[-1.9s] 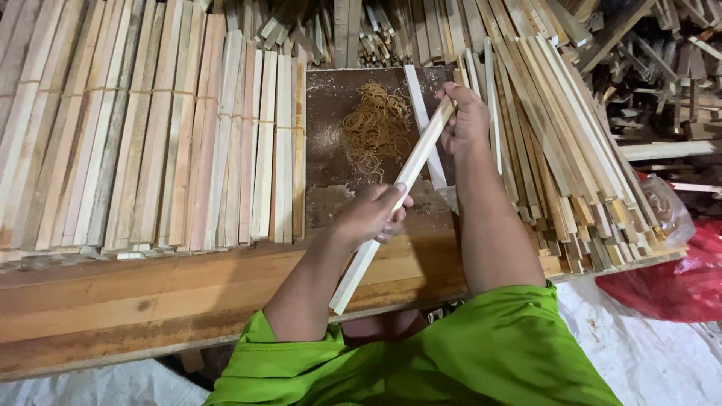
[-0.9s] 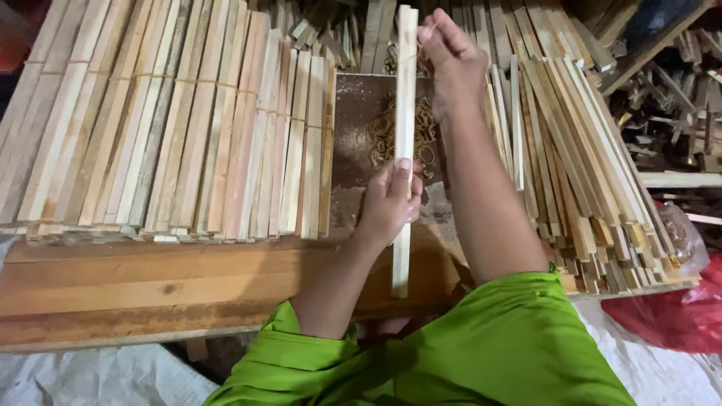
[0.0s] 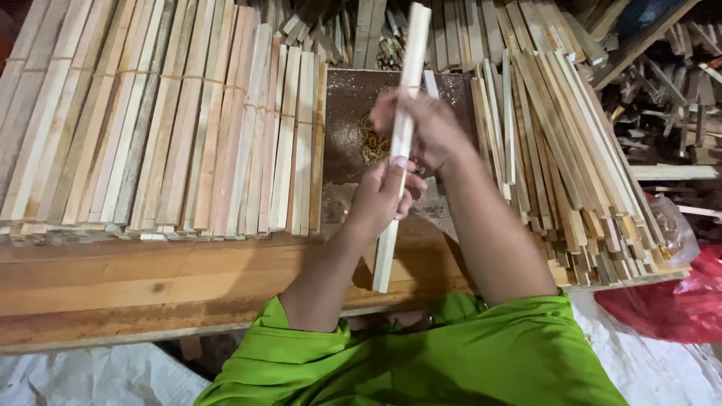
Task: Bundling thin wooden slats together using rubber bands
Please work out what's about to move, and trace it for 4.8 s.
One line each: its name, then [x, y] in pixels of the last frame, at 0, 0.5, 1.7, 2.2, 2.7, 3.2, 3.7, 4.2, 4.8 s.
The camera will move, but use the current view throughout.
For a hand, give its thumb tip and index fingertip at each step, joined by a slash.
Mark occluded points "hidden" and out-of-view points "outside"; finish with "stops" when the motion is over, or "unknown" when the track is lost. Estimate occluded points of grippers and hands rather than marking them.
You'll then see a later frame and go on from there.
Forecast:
pale wooden slat bundle: [400, 149] [409, 146] [422, 123] [319, 129] [286, 137] [292, 139] stops
whitish wooden slat bundle: hidden hidden hidden hidden hidden hidden [512, 112] [512, 119] [408, 146]
tan rubber band: [410, 88] hidden [425, 102] [321, 108] [306, 113] [292, 118] stops
left hand: [398, 160]/[411, 170] [408, 160]/[421, 170] [414, 174]/[424, 184] [316, 222]/[297, 200] [302, 228]/[284, 220] [314, 229]/[287, 212] [394, 226]/[378, 203] [458, 221]/[459, 210] [419, 179]/[418, 172]
right hand: [398, 86]/[381, 101] [412, 96]/[397, 114] [426, 114]/[423, 112] [315, 118]/[325, 113] [282, 137]/[298, 120] [336, 160]/[336, 145] [474, 185]/[496, 181] [513, 179]/[518, 182] [456, 248]/[461, 249]

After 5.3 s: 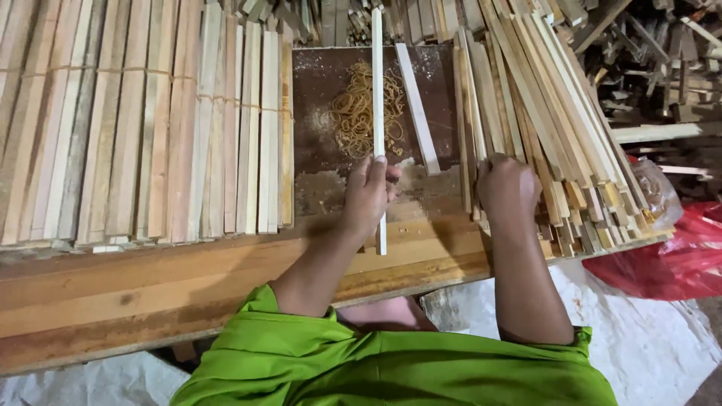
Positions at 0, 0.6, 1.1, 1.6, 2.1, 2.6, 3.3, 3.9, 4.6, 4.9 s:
whitish wooden slat bundle: [379, 132] [372, 128] [365, 122] [368, 122] [357, 108] [317, 125] [343, 151] [363, 151] [344, 147] [344, 144]
tan rubber band: hidden hidden hidden hidden hidden hidden hidden [385, 33] [334, 53] [323, 37]
left hand: [379, 158]/[388, 156] [378, 154]/[382, 146] [368, 137]/[376, 129] [373, 143]/[374, 128] [366, 140]/[386, 134] [315, 116]/[341, 126] [337, 127]/[355, 139] [366, 138]/[382, 155] [340, 127]/[360, 142] [342, 129]/[360, 142]
right hand: [486, 173]/[492, 174] [480, 191]/[483, 189] [383, 227]/[387, 201] [378, 228]/[382, 203] [366, 240]/[371, 216] [355, 262]/[355, 238] [401, 132]/[396, 134] [392, 28]/[401, 23] [375, 15]/[378, 37] [328, 8]/outside

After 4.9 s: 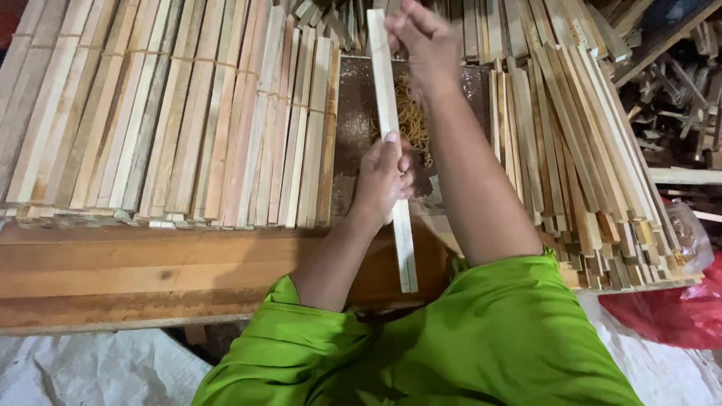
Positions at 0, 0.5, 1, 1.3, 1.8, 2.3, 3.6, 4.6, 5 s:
whitish wooden slat bundle: [391, 151] [416, 157] [426, 161] [459, 145] [452, 144] [455, 148] [321, 121] [319, 132] [319, 132]
tan rubber band: [385, 47] [427, 39] [444, 80] [452, 92] [465, 113] hidden hidden [321, 110] [321, 110]
left hand: [393, 137]/[407, 151] [420, 149]/[428, 167] [431, 157]/[443, 178] [444, 176]/[452, 195] [438, 172]/[445, 188] [443, 173]/[452, 189] [327, 213]/[310, 195] [377, 210]/[361, 195] [479, 231]/[476, 223]
right hand: [396, 22]/[402, 3] [421, 9]/[410, 21] [465, 13]/[426, 30] outside/[515, 16] [494, 81]/[450, 95] [458, 130]/[439, 145] [322, 106]/[336, 99] [473, 198]/[491, 198] [508, 219]/[515, 225]

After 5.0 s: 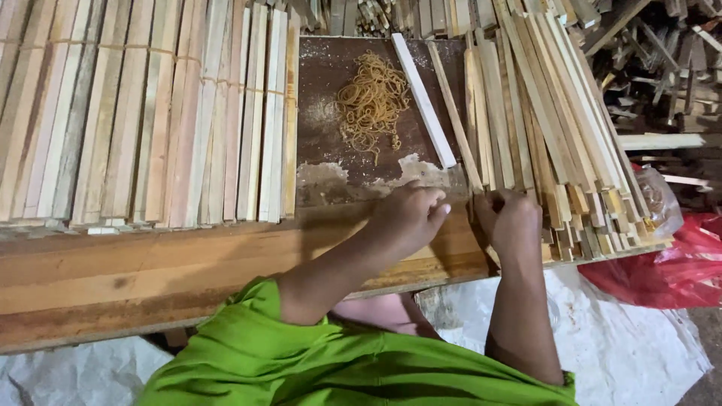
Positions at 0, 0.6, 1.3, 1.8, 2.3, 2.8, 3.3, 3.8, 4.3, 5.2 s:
light tan wooden slat bundle: [456, 122] [404, 131] [407, 126] [386, 135] [354, 139] [355, 135] [332, 142] [347, 156] [377, 158] [346, 154]
tan rubber band: hidden hidden hidden hidden hidden hidden hidden [386, 130] [417, 100] [348, 88]
left hand: [446, 212]/[444, 204] [405, 165]/[407, 164] [414, 163]/[420, 161] [391, 143]/[404, 139] [354, 130]/[375, 134] [352, 126]/[375, 132] [322, 119]/[342, 125] [354, 126]/[356, 136] [383, 143]/[394, 151] [343, 126]/[359, 137]
right hand: [478, 197]/[486, 202] [464, 201]/[481, 198] [416, 217]/[418, 209] [391, 234]/[395, 221] [372, 280]/[381, 221] [371, 260]/[379, 214] [388, 147]/[385, 141] [388, 131]/[389, 129] [439, 75]/[437, 69] [424, 54]/[429, 76]

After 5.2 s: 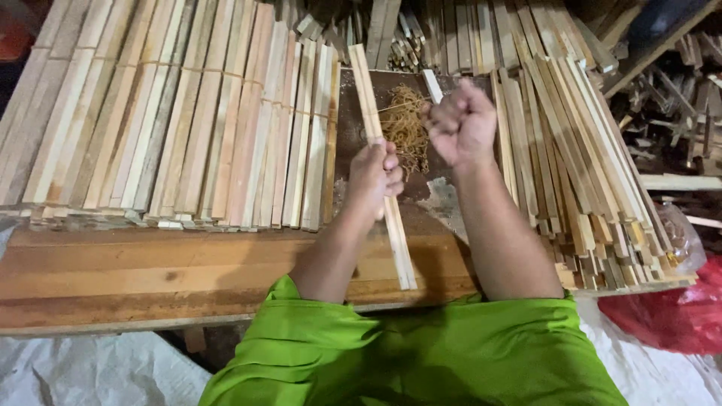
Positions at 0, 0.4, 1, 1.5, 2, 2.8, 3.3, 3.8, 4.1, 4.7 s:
light tan wooden slat bundle: [381, 167] [408, 166] [396, 151] [473, 140] [451, 128] [433, 132] [418, 125] [299, 124] [295, 121] [300, 130]
tan rubber band: [389, 108] [408, 74] [397, 95] [520, 74] [490, 86] [440, 105] [382, 103] [325, 101] [291, 100] [303, 104]
left hand: [382, 142]/[395, 152] [412, 156]/[422, 169] [401, 145]/[408, 159] [442, 183]/[449, 206] [436, 172]/[440, 196] [425, 165]/[435, 186] [401, 221]/[378, 189] [301, 225]/[284, 203] [297, 225]/[290, 201] [353, 228]/[349, 198]
right hand: [460, 82]/[464, 101] [409, 40]/[414, 39] [378, 114]/[377, 129] [541, 18]/[545, 39] [475, 92]/[449, 110] [467, 99]/[416, 110] [418, 115]/[419, 122] [301, 98]/[319, 88] [296, 115]/[300, 112] [475, 163]/[491, 160]

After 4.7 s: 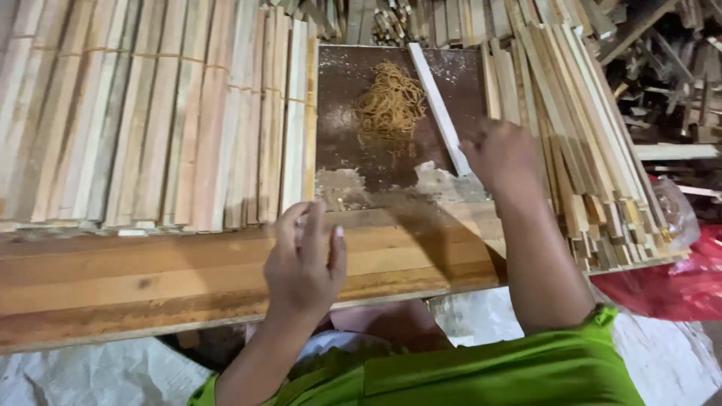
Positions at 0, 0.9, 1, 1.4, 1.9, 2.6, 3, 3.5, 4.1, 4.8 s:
yellow-brown wooden slat bundle: [492, 96] [397, 136] [399, 136] [409, 134] [407, 134] [404, 129] [367, 132] [366, 133] [366, 155] [372, 157]
left hand: [333, 229]/[326, 199] [412, 162]/[420, 162] [411, 156]/[416, 156] [422, 162]/[429, 159] [416, 154]/[422, 151] [406, 150]/[416, 143] [374, 130]/[388, 129] [363, 124]/[385, 133] [362, 136]/[378, 148] [366, 134]/[381, 145]
right hand: [464, 148]/[481, 143] [464, 225]/[476, 222] [506, 212]/[520, 208] [500, 220]/[499, 220] [427, 230]/[430, 214] [401, 244]/[412, 219] [401, 267]/[406, 240] [396, 266]/[403, 244] [403, 129]/[404, 123] [418, 126]/[417, 119]

